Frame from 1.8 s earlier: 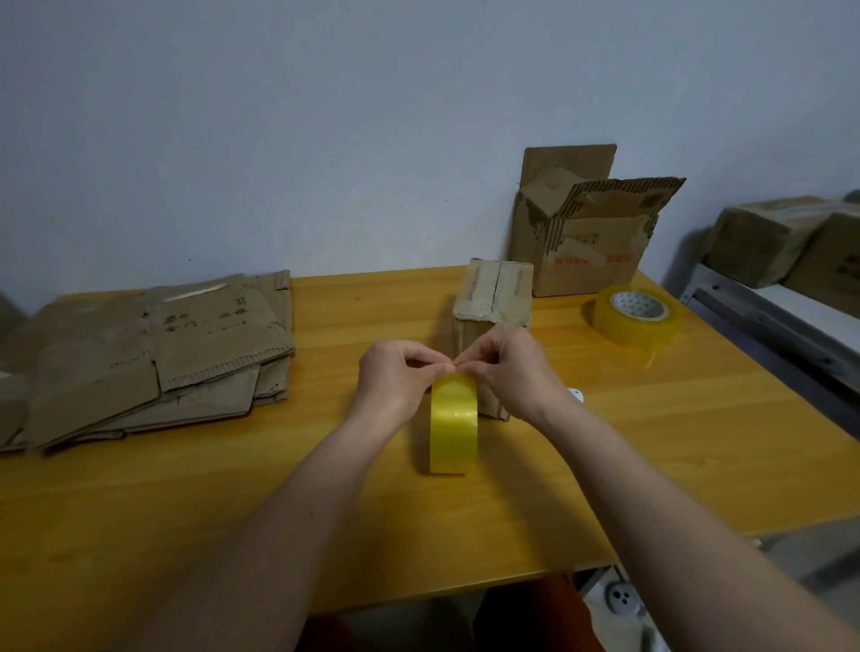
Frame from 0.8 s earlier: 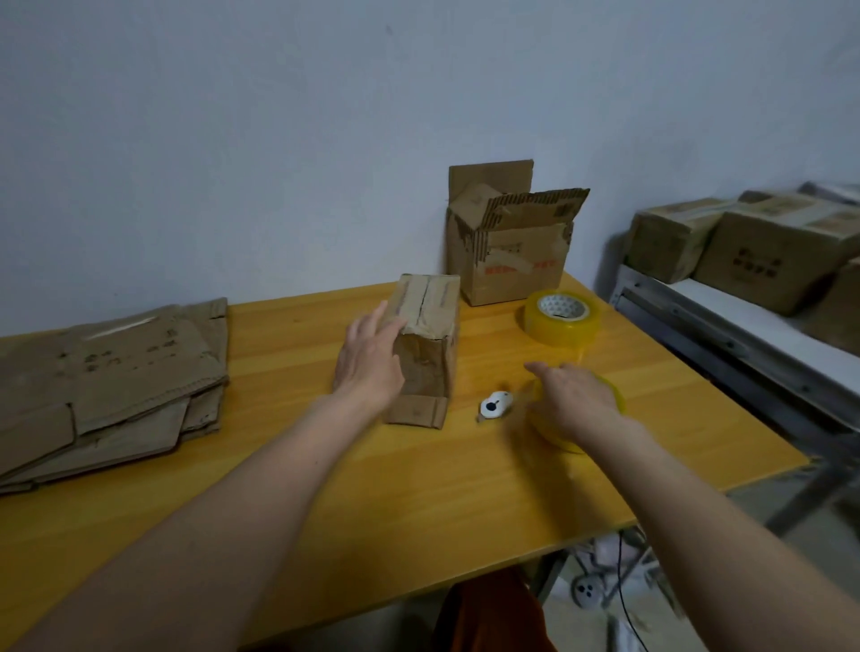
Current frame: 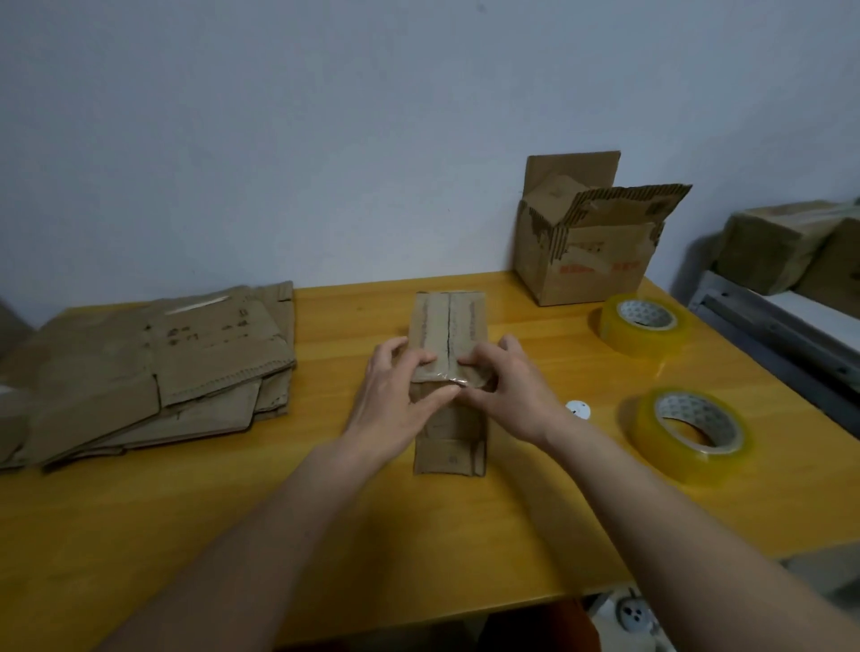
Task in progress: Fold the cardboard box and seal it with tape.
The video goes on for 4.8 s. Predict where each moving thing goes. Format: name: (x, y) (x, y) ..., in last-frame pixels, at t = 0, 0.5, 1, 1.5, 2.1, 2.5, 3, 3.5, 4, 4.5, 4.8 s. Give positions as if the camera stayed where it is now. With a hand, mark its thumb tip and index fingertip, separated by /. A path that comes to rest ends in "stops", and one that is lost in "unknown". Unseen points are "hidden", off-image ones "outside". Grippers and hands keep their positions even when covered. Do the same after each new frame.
yellow tape roll: (692, 434) (692, 434) (692, 434) (692, 434) (692, 434) (696, 436) (591, 415) (525, 411) (522, 416) (524, 417) (532, 374)
left hand: (455, 386)/(434, 354) (446, 386)/(440, 337) (458, 384)/(464, 353) (461, 376)/(461, 372) (493, 376)/(506, 361) (547, 495)/(549, 459) (570, 415)/(549, 344) (507, 401)/(499, 377) (502, 407)/(482, 387) (488, 380)/(483, 383) (448, 353)/(452, 355)
right hand: (453, 388)/(459, 361) (450, 366)/(438, 354) (431, 310)/(426, 294) (436, 293)/(449, 305) (539, 354)/(525, 342) (670, 475)/(666, 421) (580, 403)/(595, 361) (508, 426)/(516, 333) (499, 433)/(504, 342) (492, 426)/(496, 342) (550, 389)/(578, 331)

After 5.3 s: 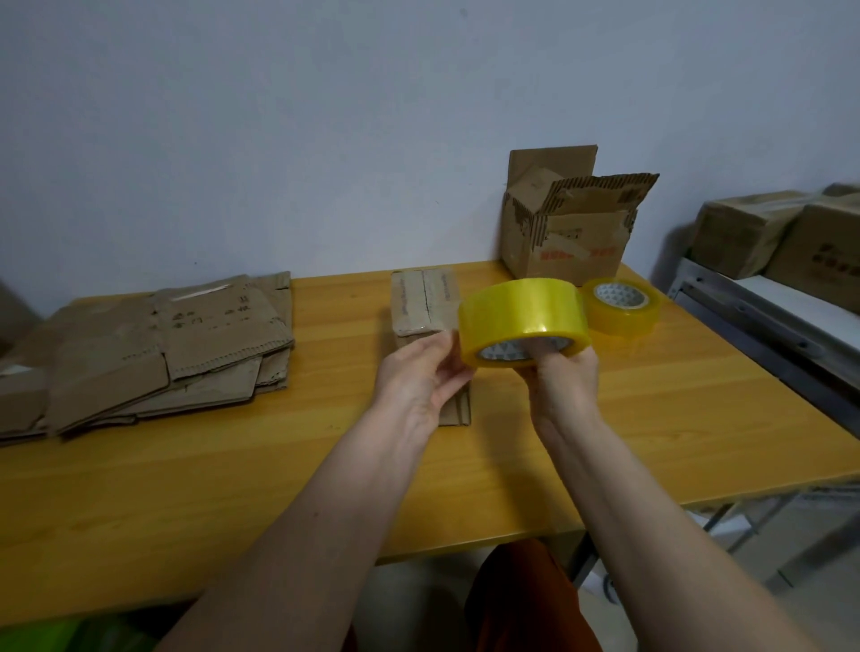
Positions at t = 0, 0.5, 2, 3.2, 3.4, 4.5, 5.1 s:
small cardboard box: (427, 325) (427, 325) (416, 319) (442, 311) (442, 310) (438, 305) (442, 303)
yellow tape roll: (523, 324) (533, 329) (477, 359) (434, 399) stops
small white cutter: (548, 384) (548, 384) hidden (539, 386) (516, 373) (458, 320) (470, 363)
left hand: (455, 335)/(461, 334) (394, 326)/(390, 336) (404, 311)/(402, 323) (438, 344)/(407, 301) (434, 342)/(405, 304) (423, 352)/(396, 292) (422, 353)/(398, 293)
right hand: (518, 335)/(537, 318) (549, 335)/(547, 325) (478, 361)/(489, 337) (549, 382)/(537, 371) (524, 372)/(523, 374) (468, 319)/(462, 317) (411, 317)/(407, 295)

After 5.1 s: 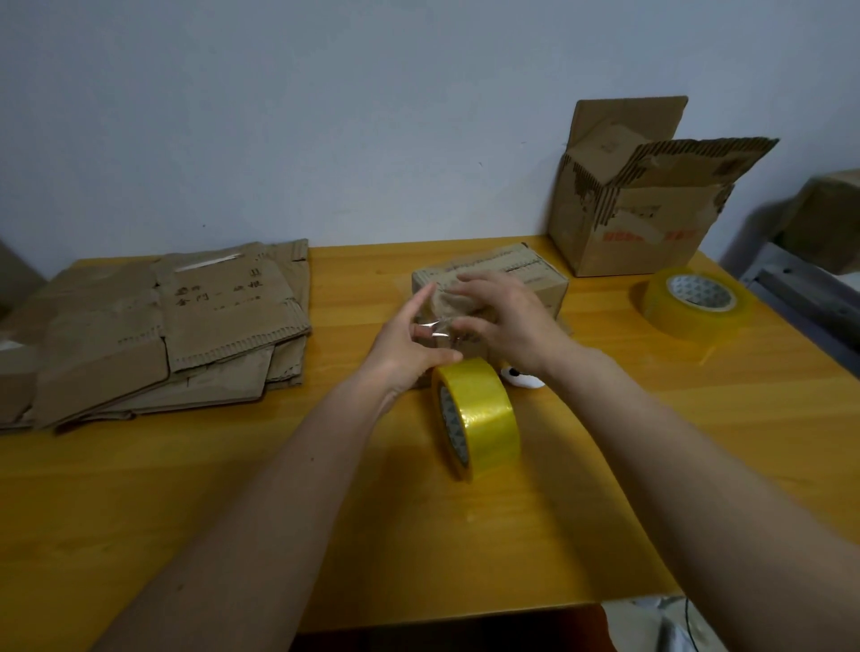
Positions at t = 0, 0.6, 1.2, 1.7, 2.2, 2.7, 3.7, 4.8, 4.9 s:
yellow tape roll: (476, 418) (474, 416) (476, 420) (479, 421) (478, 421) (480, 424) (484, 437) stops
small white cutter: (521, 376) (521, 376) (513, 326) (482, 331) (525, 383) (535, 398) stops
left hand: (463, 362)/(435, 283) (462, 364)/(435, 282) (469, 361)/(436, 283) (470, 362)/(442, 284) (469, 363)/(438, 283) (471, 368)/(427, 285) (467, 375)/(394, 301) (463, 364)/(463, 363) (460, 365)/(461, 364)
right hand: (452, 317)/(447, 288) (510, 311)/(517, 318) (508, 333)/(495, 318) (475, 341)/(470, 319) (507, 395)/(518, 382) (451, 327)/(447, 300) (467, 353)/(471, 366) (500, 335)/(490, 308) (484, 354)/(460, 318)

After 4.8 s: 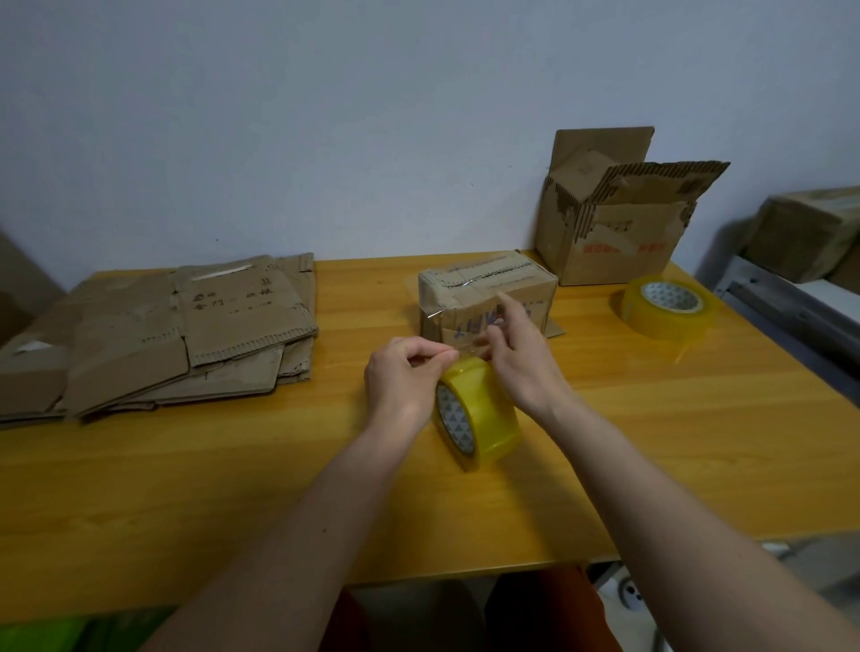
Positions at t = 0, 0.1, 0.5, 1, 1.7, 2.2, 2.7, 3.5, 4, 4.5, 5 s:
small cardboard box: (486, 305) (486, 305) (486, 305) (486, 305) (489, 309) (438, 337) (433, 340) (430, 337) (430, 337) (425, 333) (434, 336)
yellow tape roll: (476, 411) (476, 413) (470, 419) (665, 400) (696, 399) stops
left hand: (457, 350)/(457, 348) (455, 351)/(455, 349) (456, 352)/(453, 357) (556, 341)/(571, 342) (433, 275)/(423, 290) (408, 318)/(398, 337) (423, 349)/(418, 325) (427, 372)/(416, 328) (388, 374)/(415, 318) (373, 350)/(416, 326) (425, 298)/(432, 297)
right hand: (489, 325)/(480, 303) (476, 341)/(454, 310) (454, 379)/(465, 336) (654, 398)/(636, 358) (499, 291)/(518, 283) (479, 300)/(445, 308) (439, 353)/(430, 313) (436, 360)/(430, 316) (396, 362)/(433, 315) (395, 351)/(431, 312) (426, 346)/(435, 297)

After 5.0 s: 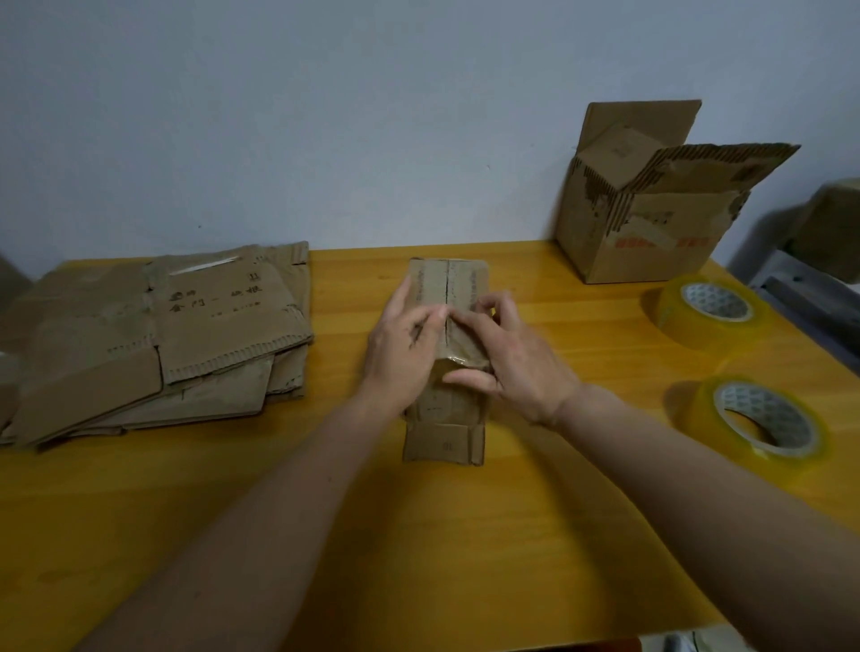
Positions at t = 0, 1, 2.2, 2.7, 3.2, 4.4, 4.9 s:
small cardboard box: (447, 350) (450, 351) (469, 384) (476, 358) stops
yellow tape roll: (758, 430) (758, 430) (758, 430) (758, 430) (760, 434) (571, 336) (600, 304)
left hand: (440, 309)/(448, 306) (425, 311)/(426, 289) (511, 365)/(489, 313) (556, 383)/(598, 322) (629, 465)/(611, 369) (504, 317)/(509, 318) (501, 332)/(509, 339)
right hand: (442, 371)/(451, 307) (449, 383)/(461, 340) (534, 330)/(519, 324) (568, 357)/(551, 345) (744, 469)/(739, 430) (539, 394)/(559, 312) (645, 310)/(708, 247)

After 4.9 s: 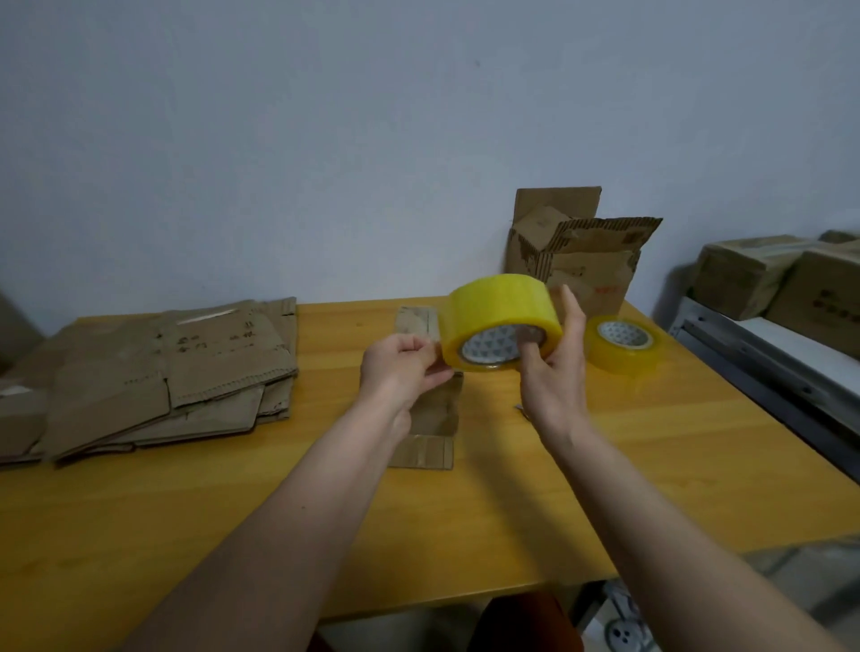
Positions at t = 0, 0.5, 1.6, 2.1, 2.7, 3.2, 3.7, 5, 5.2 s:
small cardboard box: (429, 380) (429, 380) (429, 380) (429, 380) (427, 360) (452, 351) (460, 351) (462, 339) (462, 339)
yellow tape roll: (499, 323) (508, 339) (520, 384) (509, 396) (468, 413) (443, 418) (432, 415) stops
small white cutter: (523, 410) (523, 410) hidden hidden hidden hidden (525, 417) (435, 344) (436, 344)
left hand: (435, 346)/(439, 349) (451, 372)/(445, 369) (359, 355)/(362, 363) (379, 379)/(366, 384) (424, 350)/(403, 370) (433, 364)/(417, 342) (426, 362)/(421, 335) (431, 372)/(421, 384) (454, 379)/(424, 380)
right hand: (527, 325)/(564, 283) (528, 342)/(528, 331) (560, 379)/(546, 344) (548, 379)/(526, 350) (481, 402)/(469, 356) (476, 379)/(470, 383) (516, 424)/(523, 402) (421, 354)/(427, 346) (421, 352)/(428, 345)

